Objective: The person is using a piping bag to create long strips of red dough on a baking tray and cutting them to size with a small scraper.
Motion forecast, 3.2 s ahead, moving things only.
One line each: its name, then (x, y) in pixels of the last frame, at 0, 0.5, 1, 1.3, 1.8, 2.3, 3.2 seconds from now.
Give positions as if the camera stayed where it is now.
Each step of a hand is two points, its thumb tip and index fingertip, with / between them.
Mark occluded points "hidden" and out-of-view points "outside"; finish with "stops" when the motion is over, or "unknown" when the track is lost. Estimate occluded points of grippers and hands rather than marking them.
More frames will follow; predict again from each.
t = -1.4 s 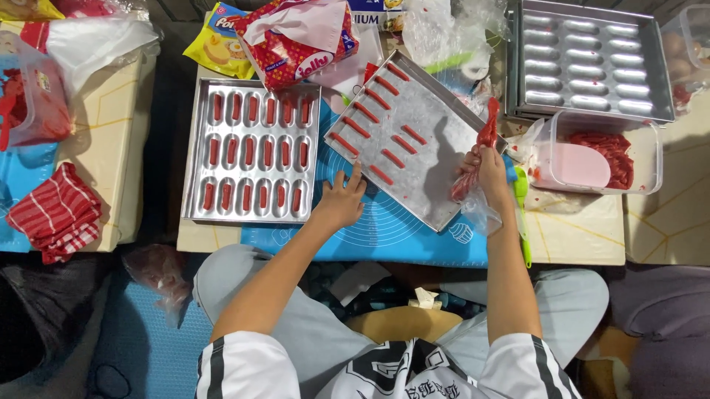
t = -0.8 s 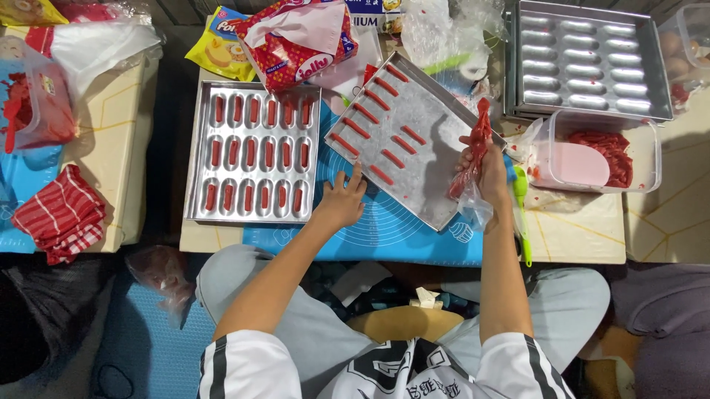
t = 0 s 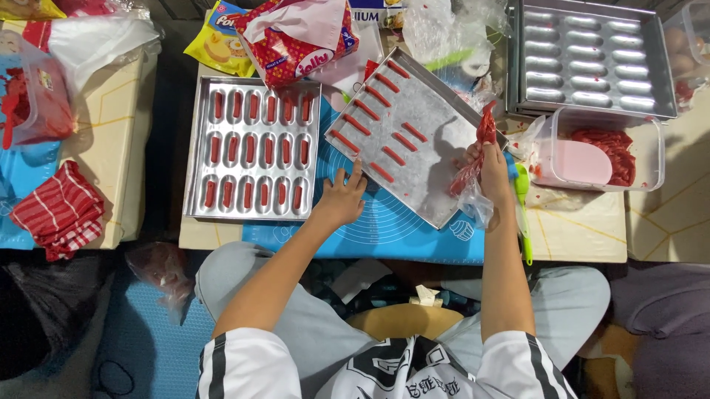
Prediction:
right hand: (480, 142)/(480, 148) (478, 145)/(470, 140) (477, 149)/(474, 148) (472, 147)/(463, 129) (473, 146)/(464, 146) (472, 146)/(467, 132) (487, 130)/(476, 121)

